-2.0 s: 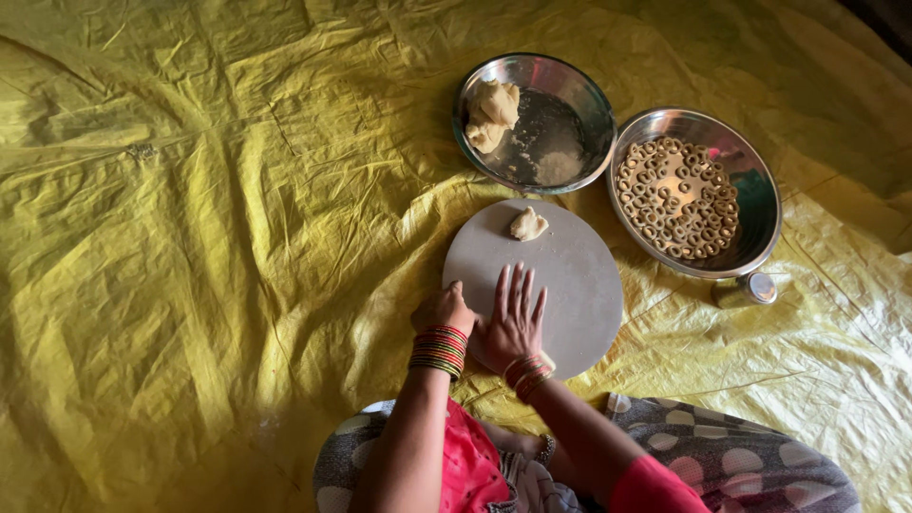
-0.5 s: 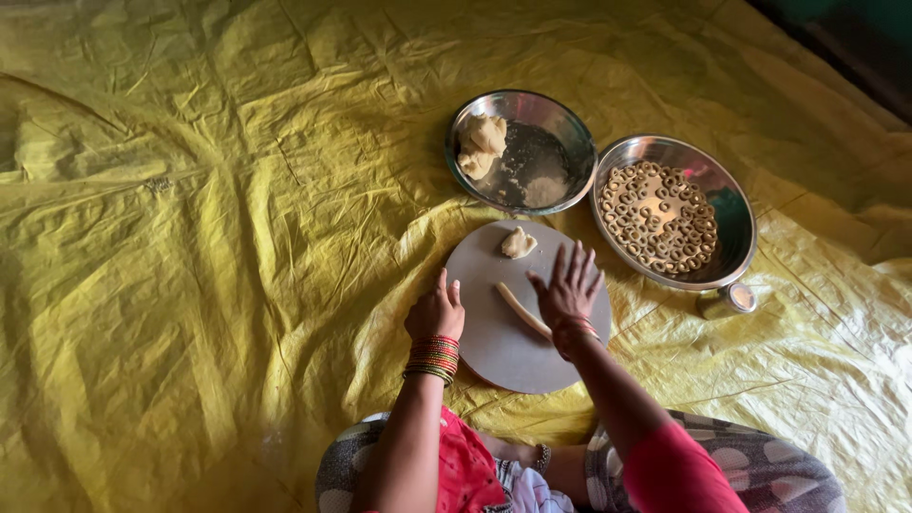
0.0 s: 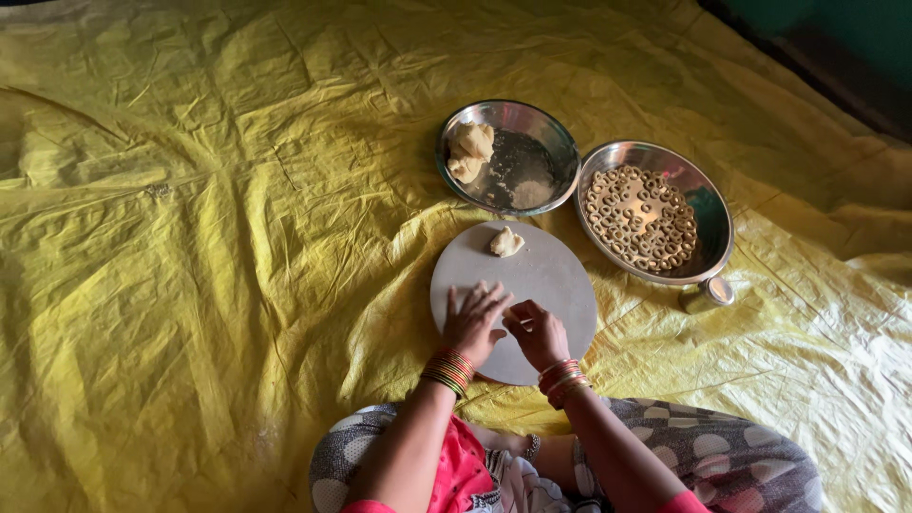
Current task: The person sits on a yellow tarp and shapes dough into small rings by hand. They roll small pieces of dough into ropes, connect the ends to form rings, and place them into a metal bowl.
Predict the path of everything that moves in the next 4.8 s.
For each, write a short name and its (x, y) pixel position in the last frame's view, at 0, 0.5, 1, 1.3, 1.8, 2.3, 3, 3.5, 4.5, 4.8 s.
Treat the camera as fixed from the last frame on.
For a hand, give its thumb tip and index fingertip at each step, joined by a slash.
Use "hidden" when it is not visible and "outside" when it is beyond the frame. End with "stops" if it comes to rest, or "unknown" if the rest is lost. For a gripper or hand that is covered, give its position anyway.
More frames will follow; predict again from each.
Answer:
long dough rope: (510, 316) (500, 315) (456, 318) (468, 325) (497, 320) (497, 334) (498, 354) (505, 356) hidden hidden
short dough piece: hidden (518, 319) (511, 261) (510, 255) (509, 244) stops
left hand: (488, 325)/(511, 289) (502, 314)/(503, 315) (445, 292)/(448, 287) (459, 307)/(466, 302) (483, 316)/(482, 305) (455, 282)/(447, 268) stops
right hand: (509, 320)/(514, 312) (517, 320)/(511, 322) (516, 271)/(522, 257) (503, 255)/(500, 222) (517, 336)/(511, 322) (475, 313)/(515, 280) (453, 356)/(478, 310) (453, 362)/(482, 313) (476, 332)/(512, 292) (505, 307)/(535, 272)

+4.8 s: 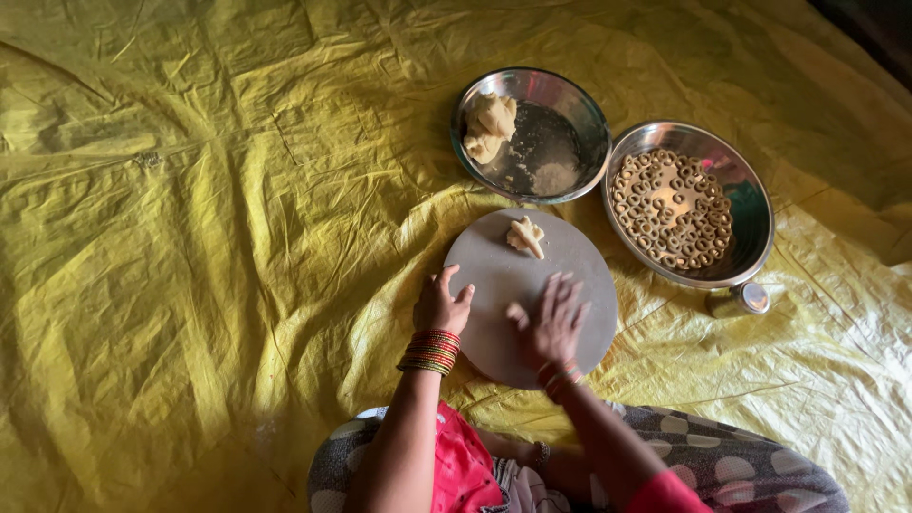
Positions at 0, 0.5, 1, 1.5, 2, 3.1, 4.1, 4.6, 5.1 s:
long dough rope: hidden (513, 353) (543, 343) (545, 370) (545, 361) (567, 324) (525, 312) (520, 313) (530, 336)
left hand: (471, 286)/(453, 266) (474, 286)/(456, 267) (475, 289)/(460, 273) (475, 289)/(460, 272) (479, 292)/(460, 267) (478, 294)/(454, 267) (468, 293)/(458, 278) (482, 300)/(449, 263) (549, 367)/(539, 295)
right hand: (520, 307)/(556, 272) (495, 349)/(520, 316) (549, 347)/(544, 340) (474, 335)/(515, 286) (486, 318)/(525, 278) (553, 256)/(587, 224) (540, 328)/(538, 309) (541, 342)/(553, 316) (577, 286)/(601, 262)

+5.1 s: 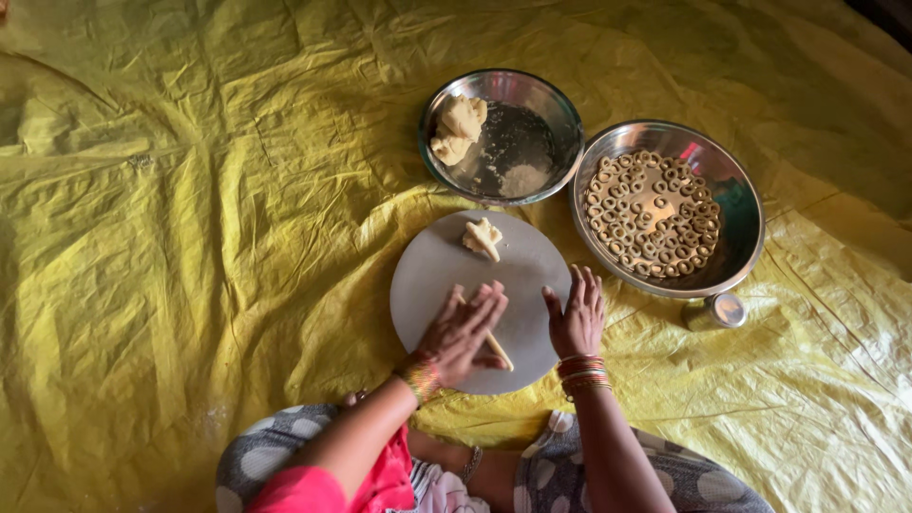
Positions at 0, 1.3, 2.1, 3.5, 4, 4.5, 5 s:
long dough rope: (487, 336) (482, 342) (472, 352) (498, 352) (519, 331) (491, 352) (507, 341)
left hand: (505, 369)/(500, 295) (516, 382)/(515, 312) (498, 405)/(505, 334) (566, 405)/(564, 333) (594, 353)/(597, 290) (531, 388)/(531, 321) (564, 345)/(556, 283)
right hand: (546, 289)/(576, 265) (572, 288)/(595, 276) (574, 288)/(596, 278) (644, 261)/(638, 249) (634, 260)/(631, 249) stops

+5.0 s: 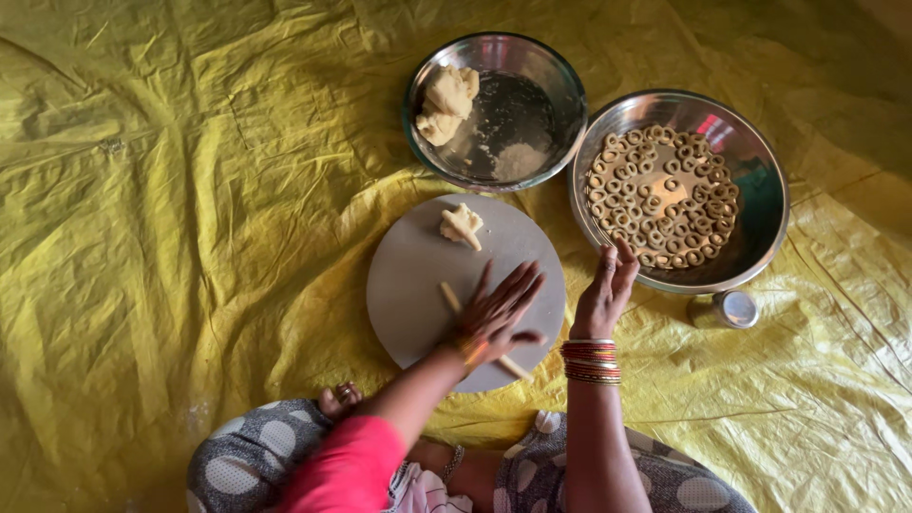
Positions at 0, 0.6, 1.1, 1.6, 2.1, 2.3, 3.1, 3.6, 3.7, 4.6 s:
long dough rope: (480, 336) (491, 333) (478, 347) (464, 357) (452, 352) (457, 364) (474, 341) (486, 331) (486, 329) (473, 307)
left hand: (542, 343)/(538, 275) (563, 322)/(553, 254) (530, 361)/(523, 291) (508, 367)/(499, 302) (440, 337)/(438, 333) (449, 359)/(444, 354) (437, 356)/(443, 336) (430, 352)/(426, 336) (424, 344)/(424, 336) (334, 247)/(329, 236)
right hand: (616, 251)/(618, 239) (605, 253)/(612, 238) (590, 246)/(600, 233) (584, 246)/(593, 236) (534, 286)/(535, 274) (481, 351)/(476, 321) (512, 347)/(509, 336) (531, 341)/(538, 317) (533, 337)/(536, 319) (377, 286)/(403, 228)

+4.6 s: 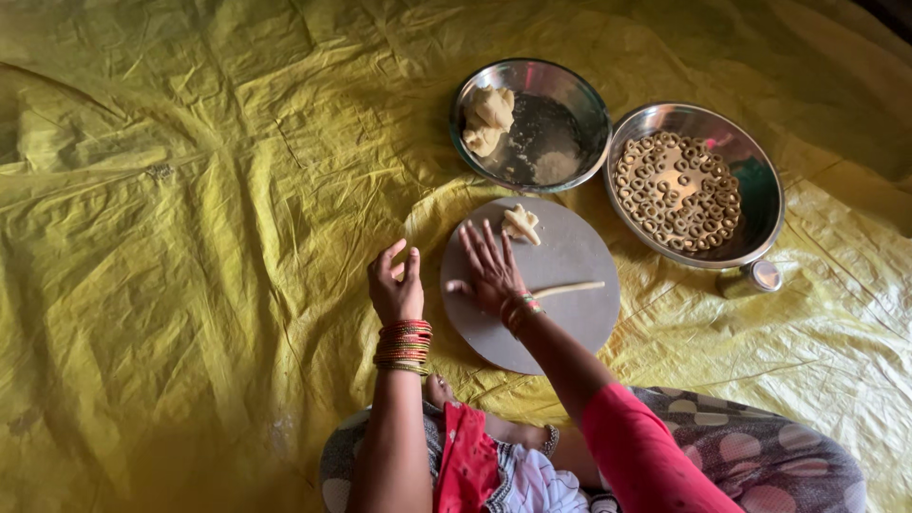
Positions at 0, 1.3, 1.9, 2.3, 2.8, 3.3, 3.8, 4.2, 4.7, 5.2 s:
long dough rope: (542, 292) (547, 324) (549, 319) (546, 308) (548, 318) (545, 327) (540, 323) (539, 299) (537, 291) (539, 306)
left hand: (413, 249)/(402, 240) (414, 246)/(405, 237) (422, 246)/(413, 238) (421, 247)/(412, 239) (433, 244)/(425, 240) (431, 245)/(426, 242) (434, 247)/(427, 244) (437, 247)/(429, 246) stops
right hand: (446, 286)/(465, 229) (499, 271)/(538, 220) (472, 295)/(502, 244) (471, 284)/(500, 236) (475, 296)/(503, 248) (452, 325)/(479, 275) (449, 317)/(478, 268) (463, 258)/(493, 217) (465, 248)/(496, 204) (463, 295)/(489, 248)

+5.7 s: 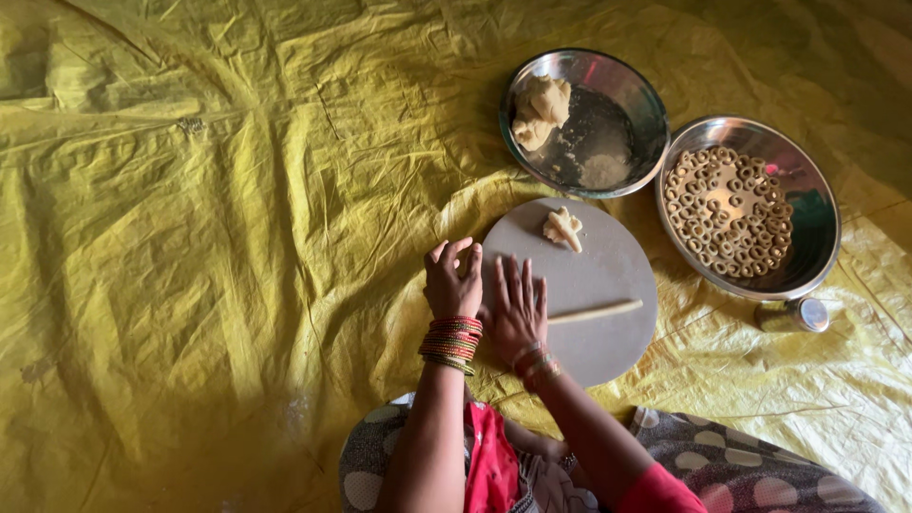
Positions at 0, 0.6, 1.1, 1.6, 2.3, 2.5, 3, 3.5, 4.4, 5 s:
long dough rope: (567, 318) (559, 277) (566, 314) (569, 337) (565, 321) (558, 295) (565, 338) (567, 342) (564, 328) (567, 332)
left hand: (478, 246)/(468, 241) (477, 251)/(467, 246) (479, 251)/(469, 245) (483, 248)/(472, 243) (483, 250)/(473, 244) (482, 251)/(471, 244) (480, 255)/(472, 251) (481, 257)/(473, 254) stops
right hand: (476, 305)/(501, 258) (500, 244)/(533, 197) (528, 281)/(574, 239) (495, 326)/(525, 273) (481, 320)/(508, 269) (477, 275)/(503, 228) (508, 299)/(542, 250) (559, 308)/(590, 262) (550, 283)/(582, 239) (556, 285)/(588, 242)

